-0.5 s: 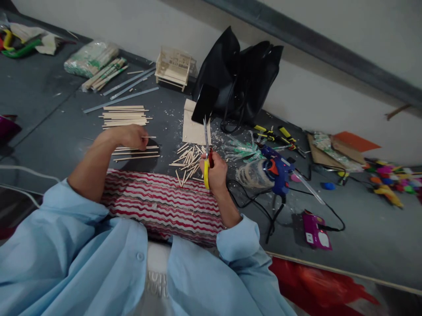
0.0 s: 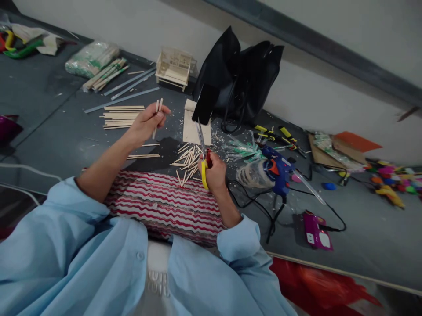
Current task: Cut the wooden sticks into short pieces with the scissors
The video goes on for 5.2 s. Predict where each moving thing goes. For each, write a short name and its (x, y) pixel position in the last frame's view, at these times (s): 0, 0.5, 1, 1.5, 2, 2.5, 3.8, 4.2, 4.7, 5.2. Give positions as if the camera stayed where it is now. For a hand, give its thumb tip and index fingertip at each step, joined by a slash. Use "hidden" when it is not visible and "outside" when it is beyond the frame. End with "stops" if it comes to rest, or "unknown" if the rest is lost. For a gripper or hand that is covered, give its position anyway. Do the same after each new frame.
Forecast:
small bunch of wooden sticks: (157, 117) (158, 118) (160, 117) (161, 119) (170, 118) (184, 135) (186, 141) (188, 143) (188, 145) (181, 138)
left hand: (165, 112)/(167, 114) (165, 110)/(167, 116) (168, 112)/(170, 119) (170, 115)/(168, 121) (176, 121)/(175, 128) (187, 139)/(186, 141) (185, 146)/(185, 149) (187, 144)/(189, 145) (188, 147)/(186, 152) (181, 142)/(180, 143)
right hand: (203, 161)/(200, 158) (202, 162)/(200, 159) (200, 163)/(199, 159) (200, 163)/(199, 159) (200, 161)/(200, 159) (197, 162)/(200, 159) (198, 167)/(199, 159) stops

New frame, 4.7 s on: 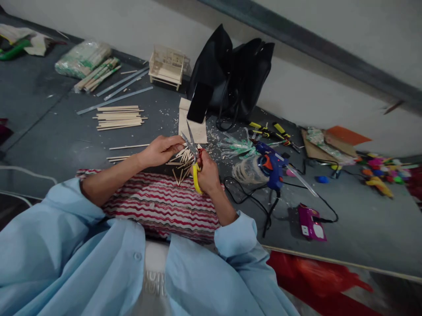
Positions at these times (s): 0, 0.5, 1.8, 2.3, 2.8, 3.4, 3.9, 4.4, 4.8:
small bunch of wooden sticks: (183, 144) (176, 137) (179, 112) (195, 90) (171, 113) (177, 116) (173, 97) (182, 112) (182, 114)
left hand: (183, 146)/(182, 151) (176, 141)/(175, 142) (209, 108)/(194, 86) (208, 108)/(192, 88) (199, 109)/(192, 92) (183, 129)/(193, 124) (188, 113)/(195, 106) (186, 122)/(194, 123) (187, 125)/(192, 128)
right hand: (194, 167)/(194, 159) (194, 166)/(193, 161) (197, 168)/(197, 166) (195, 168)/(195, 165) (196, 168)/(195, 164) (195, 170)/(193, 165) (195, 169)/(194, 167) stops

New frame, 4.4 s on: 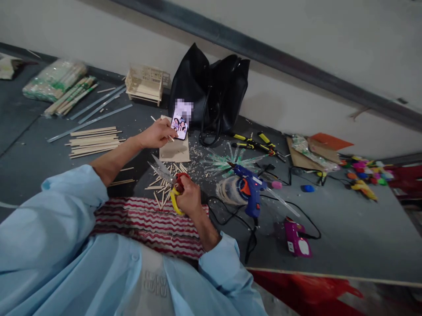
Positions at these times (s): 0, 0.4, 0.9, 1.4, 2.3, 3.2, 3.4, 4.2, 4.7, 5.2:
scissors with red and yellow handles: (172, 182) (173, 182) (173, 183) (173, 183) (173, 184) (173, 184) (173, 182) (180, 173) stops
small bunch of wooden sticks: (162, 128) (163, 130) (157, 113) (153, 116) (155, 115) (155, 115) (154, 111) (141, 159) hidden hidden
small bunch of wooden sticks: hidden hidden hidden hidden hidden hidden hidden hidden (131, 166) (114, 142)
left hand: (167, 138)/(176, 138) (168, 141)/(175, 142) (164, 121)/(171, 120) (167, 131)/(175, 130) (169, 131)/(179, 130) (171, 131)/(178, 131) (172, 125)/(176, 124) (137, 162)/(138, 163) (128, 171)/(125, 169) (121, 137)/(124, 139)
right hand: (176, 188)/(176, 187) (176, 189)/(176, 187) (176, 188)/(176, 187) (175, 187)/(175, 187) (176, 187)/(176, 188) (176, 187)/(176, 187) (176, 188)/(176, 187) (180, 183)/(178, 176) stops

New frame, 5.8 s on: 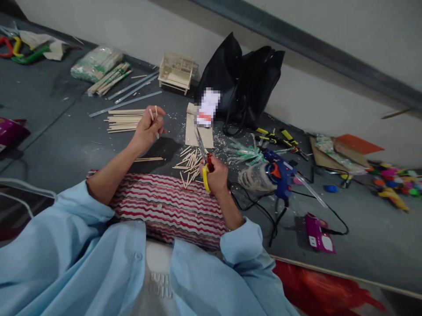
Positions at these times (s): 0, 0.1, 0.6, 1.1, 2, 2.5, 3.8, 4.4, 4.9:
small bunch of wooden sticks: (155, 119) (155, 119) (157, 118) (156, 117) (159, 116) (185, 139) (189, 147) stops
left hand: (163, 117)/(162, 115) (163, 117)/(163, 114) (165, 114)/(165, 116) (164, 110)/(164, 121) (167, 115)/(166, 125) (187, 142)/(185, 144) (183, 151)/(185, 151) stops
right hand: (203, 165)/(201, 162) (203, 165)/(201, 163) (202, 166)/(201, 163) (204, 168)/(201, 164) (201, 165)/(201, 163) (196, 164)/(203, 166) (199, 168)/(204, 166) (197, 173)/(199, 164) (198, 172)/(200, 167)

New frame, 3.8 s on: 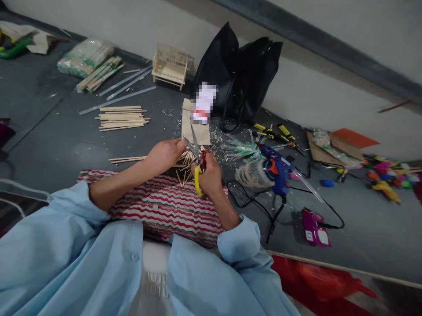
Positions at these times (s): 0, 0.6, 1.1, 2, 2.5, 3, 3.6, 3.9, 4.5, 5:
small bunch of wooden sticks: (185, 145) (185, 145) (186, 147) (168, 128) (178, 146) (178, 149) (178, 150) (179, 149) (139, 124) hidden
small bunch of wooden sticks: (128, 160) (128, 160) (128, 160) (128, 160) (128, 160) (128, 160) (128, 160) (128, 160) (128, 160) (151, 155)
left hand: (179, 148)/(182, 148) (178, 149)/(181, 147) (180, 148)/(181, 148) (172, 129)/(175, 134) (182, 148)/(186, 150) (180, 150)/(184, 151) (176, 150)/(183, 150) (174, 146)/(179, 146) (137, 126)/(139, 127) (144, 151)/(140, 153)
right hand: (195, 166)/(201, 164) (194, 170)/(196, 162) (195, 170)/(197, 165) (201, 164)/(202, 161) (195, 171)/(199, 168) (196, 170)/(198, 167) (196, 171)/(198, 167) (198, 167)/(198, 167) (203, 161)/(203, 161) (202, 161)/(201, 161)

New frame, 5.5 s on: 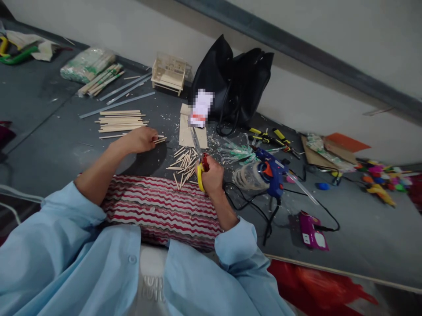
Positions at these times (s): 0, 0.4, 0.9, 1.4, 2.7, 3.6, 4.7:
small bunch of wooden sticks: (158, 138) (143, 116) (145, 115) (146, 117) (180, 139) (183, 145) (184, 146)
single wooden stick: (159, 142) (145, 145) stops
left hand: (151, 143)/(153, 143) (150, 114)/(152, 114) (154, 112)/(156, 112) (151, 111)/(159, 116) (179, 142)/(179, 145) (180, 149)/(182, 152) (184, 151)/(185, 153)
right hand: (199, 164)/(199, 165) (198, 164)/(198, 167) (197, 166)/(197, 167) (195, 169)/(196, 167) (195, 167)/(197, 162) (195, 168)/(198, 165) (195, 173)/(197, 167)

